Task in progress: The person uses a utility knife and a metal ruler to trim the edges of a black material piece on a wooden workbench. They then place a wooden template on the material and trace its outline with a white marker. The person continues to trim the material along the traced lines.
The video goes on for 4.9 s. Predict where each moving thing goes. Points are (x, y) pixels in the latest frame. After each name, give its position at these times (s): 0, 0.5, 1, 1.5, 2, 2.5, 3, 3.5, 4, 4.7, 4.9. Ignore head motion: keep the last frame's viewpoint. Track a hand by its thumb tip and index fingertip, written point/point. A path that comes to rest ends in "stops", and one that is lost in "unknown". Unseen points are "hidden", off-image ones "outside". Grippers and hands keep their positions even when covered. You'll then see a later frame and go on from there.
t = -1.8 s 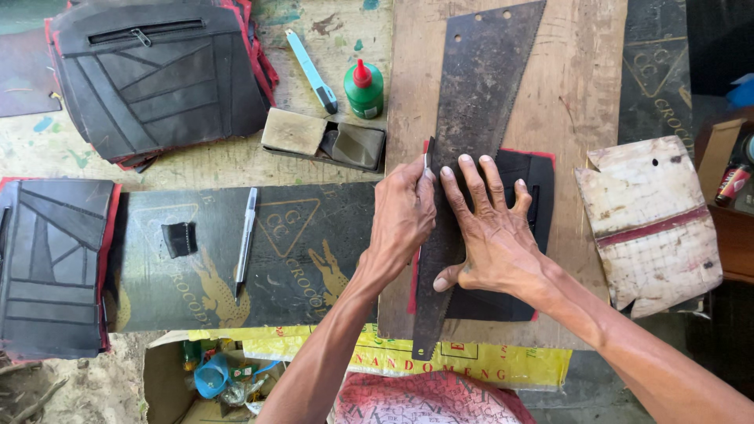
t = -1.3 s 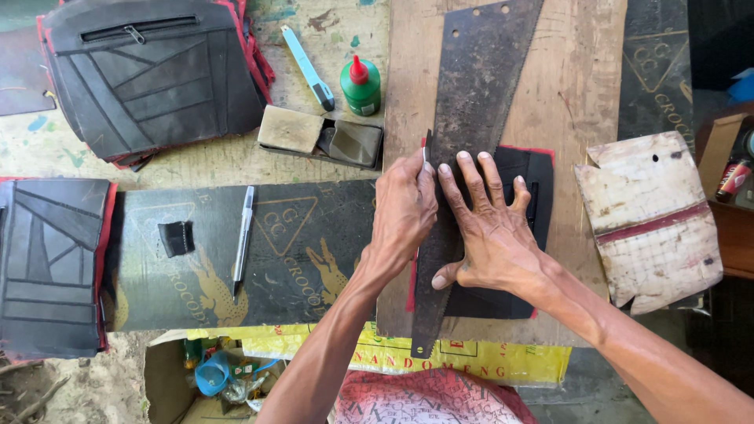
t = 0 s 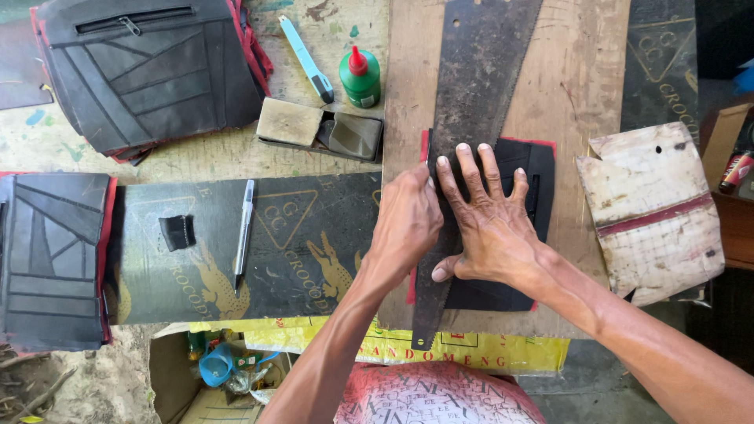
rusty saw blade used as ruler: (469, 134) (469, 134) (469, 134) (469, 134) (461, 130) (442, 123) (465, 139) (464, 146) (466, 150) (461, 134) (459, 135)
silver utility knife: (429, 167) (424, 210) (418, 284) (416, 323) (416, 311) (343, 314) (411, 319) (397, 318) (394, 328) (385, 329) (384, 329)
black zippered panel with red backing: (509, 224) (509, 224) (509, 224) (509, 224) (509, 224) (485, 230) (508, 225) (512, 221) (506, 231) stops
left hand: (428, 182)/(429, 187) (425, 229)/(427, 224) (414, 302)/(420, 279) (414, 339)/(412, 304) (433, 332)/(408, 305) (370, 297)/(361, 275) (434, 313)/(431, 311) (419, 315)/(415, 314) (417, 317)/(406, 324) (410, 317)/(399, 325) (409, 319)/(399, 325)
right hand: (436, 281)/(439, 160) (442, 275)/(439, 157) (436, 273)/(442, 155) (437, 271)/(445, 154) (446, 250)/(459, 153) (515, 209)/(538, 141) (573, 263)/(578, 239) (573, 267)/(584, 251) (507, 224)/(525, 191) (435, 226)/(446, 176) (435, 228)/(444, 177)

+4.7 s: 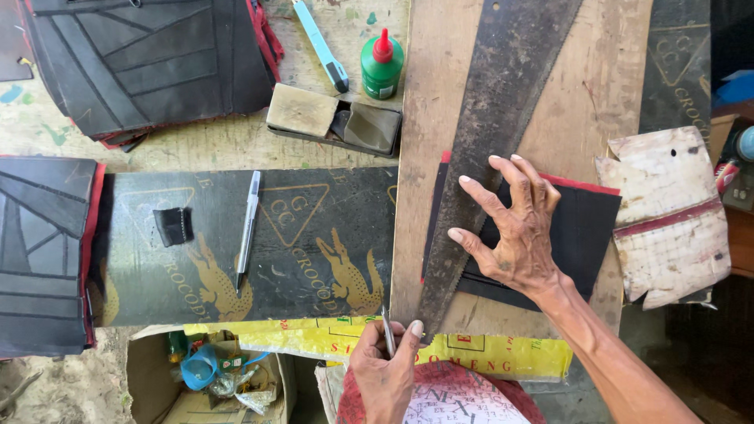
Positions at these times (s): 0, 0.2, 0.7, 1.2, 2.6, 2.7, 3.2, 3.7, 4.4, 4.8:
right hand: (450, 234)/(463, 183) (449, 236)/(461, 183) (449, 234)/(461, 181) (450, 231)/(462, 179) (451, 232)/(461, 179) (451, 231)/(460, 178) (451, 231)/(461, 177) (449, 242)/(459, 178) (442, 274)/(460, 177) (443, 273)/(461, 177)

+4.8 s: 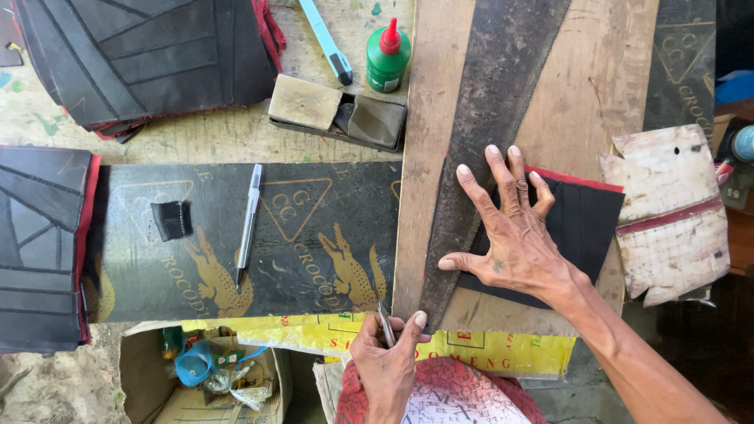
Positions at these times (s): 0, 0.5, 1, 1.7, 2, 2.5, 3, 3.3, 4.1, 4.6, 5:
silver utility knife: (386, 329) (384, 322) (410, 219) (436, 187) (439, 187) (437, 187) (424, 280) (419, 314) (433, 190) (437, 190) (431, 236)
left hand: (418, 316)/(404, 330) (403, 317)/(397, 318) (412, 223)/(416, 198) (436, 192)/(442, 178) (436, 193)/(444, 182) (436, 195)/(442, 190) (418, 296)/(430, 277) (415, 324)/(421, 299) (434, 188)/(440, 181) (437, 192)/(440, 194) (428, 245)/(436, 242)
right hand: (443, 269)/(463, 173) (439, 263)/(460, 171) (444, 273)/(453, 175) (441, 272)/(452, 173) (440, 276)/(450, 175) (445, 279)/(446, 174) (439, 276)/(449, 170) (438, 274)/(448, 170) (433, 274)/(453, 176) (441, 276)/(449, 175) (445, 274)/(449, 170)

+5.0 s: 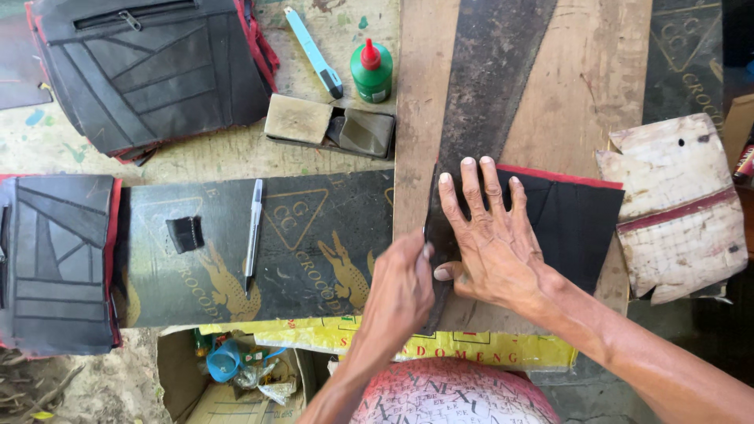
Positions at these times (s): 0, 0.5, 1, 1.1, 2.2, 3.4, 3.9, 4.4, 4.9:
silver utility knife: (424, 240) (417, 303) (416, 304) (414, 304) (432, 186) (418, 298) (412, 292) (402, 290) (403, 288)
black zippered panel with red backing: (525, 232) (525, 232) (525, 232) (525, 232) (525, 232) (525, 232) (525, 232) (525, 232) (510, 225)
left hand: (421, 250)/(430, 246) (414, 319)/(421, 291) (414, 322)/(416, 291) (412, 320)/(414, 292) (428, 191)/(434, 190) (414, 311)/(418, 280) (410, 315)/(412, 284) (426, 313)/(398, 290) (425, 313)/(399, 290)
right hand: (443, 276)/(441, 174) (435, 272)/(442, 171) (437, 271)/(442, 169) (436, 270)/(445, 170) (438, 273)/(441, 173) (437, 269)/(444, 170) (433, 263)/(442, 168) (561, 213)/(560, 198) (616, 237)/(619, 216)

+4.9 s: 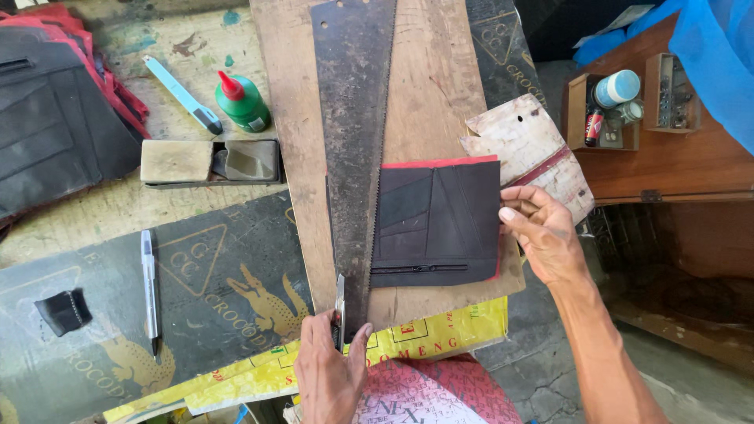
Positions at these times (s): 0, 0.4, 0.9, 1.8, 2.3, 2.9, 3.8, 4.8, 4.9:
rusty saw blade used as ruler: (355, 153) (350, 155) (360, 156) (329, 131) stops
silver utility knife: (339, 311) (338, 311) (328, 337) (277, 285) (244, 284) (241, 270) hidden (217, 322) (217, 322)
black zippered panel with red backing: (415, 224) (420, 227) (418, 241) (445, 155) (409, 173) (406, 158) (291, 221) outside outside
black zippered panel with red backing: (41, 124) (41, 124) (41, 124) (41, 124) (41, 124) (41, 124) (41, 124) outside outside
left hand: (366, 329)/(336, 314) (365, 329)/(335, 316) (358, 335)/(332, 313) (294, 299)/(269, 279) (269, 283)/(236, 271) (268, 274)/(244, 265) (241, 334)/(215, 299) outside outside
right hand: (506, 214)/(504, 196) (509, 214)/(509, 192) (446, 227)/(451, 175) (513, 146)/(498, 91) (461, 158)/(451, 130) (462, 145)/(452, 117) (364, 258)/(343, 206) (392, 195)/(391, 174) (392, 196)/(390, 175)

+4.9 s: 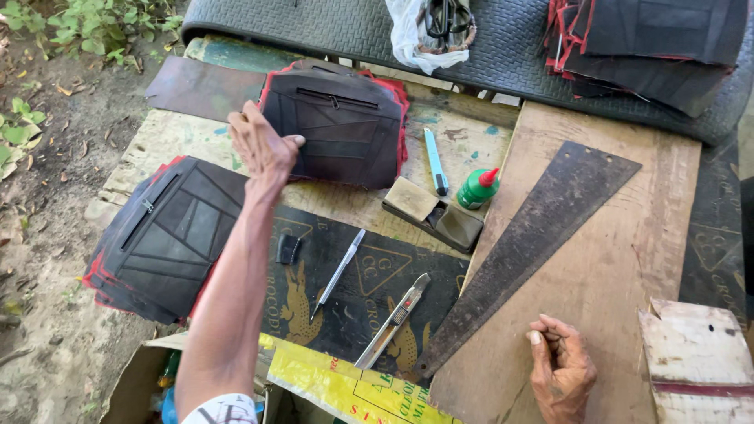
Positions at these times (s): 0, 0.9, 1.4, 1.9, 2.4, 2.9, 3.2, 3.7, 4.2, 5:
black zippered panel with red backing: (332, 126) (527, 340) (567, 298) stops
white template with red stripe: (702, 375) (674, 409) outside (590, 361) (589, 332) (592, 331) (596, 328) (594, 330) (587, 325) (595, 327)
left hand: (294, 138)/(256, 109) (467, 316)/(466, 283) (453, 302)/(450, 273) (467, 326)/(464, 314) (459, 317)/(455, 305) (460, 315)/(452, 305) (462, 316)/(452, 306) (465, 317)/(447, 312) (457, 313)/(444, 306) (454, 314)/(442, 309)
right hand: (536, 334)/(546, 317) outside outside (602, 362)/(612, 347) (617, 371)/(631, 336) (602, 379)/(612, 363) (593, 378)/(606, 360) (594, 383)/(600, 363) (590, 378)/(598, 361) (588, 376)/(597, 361)

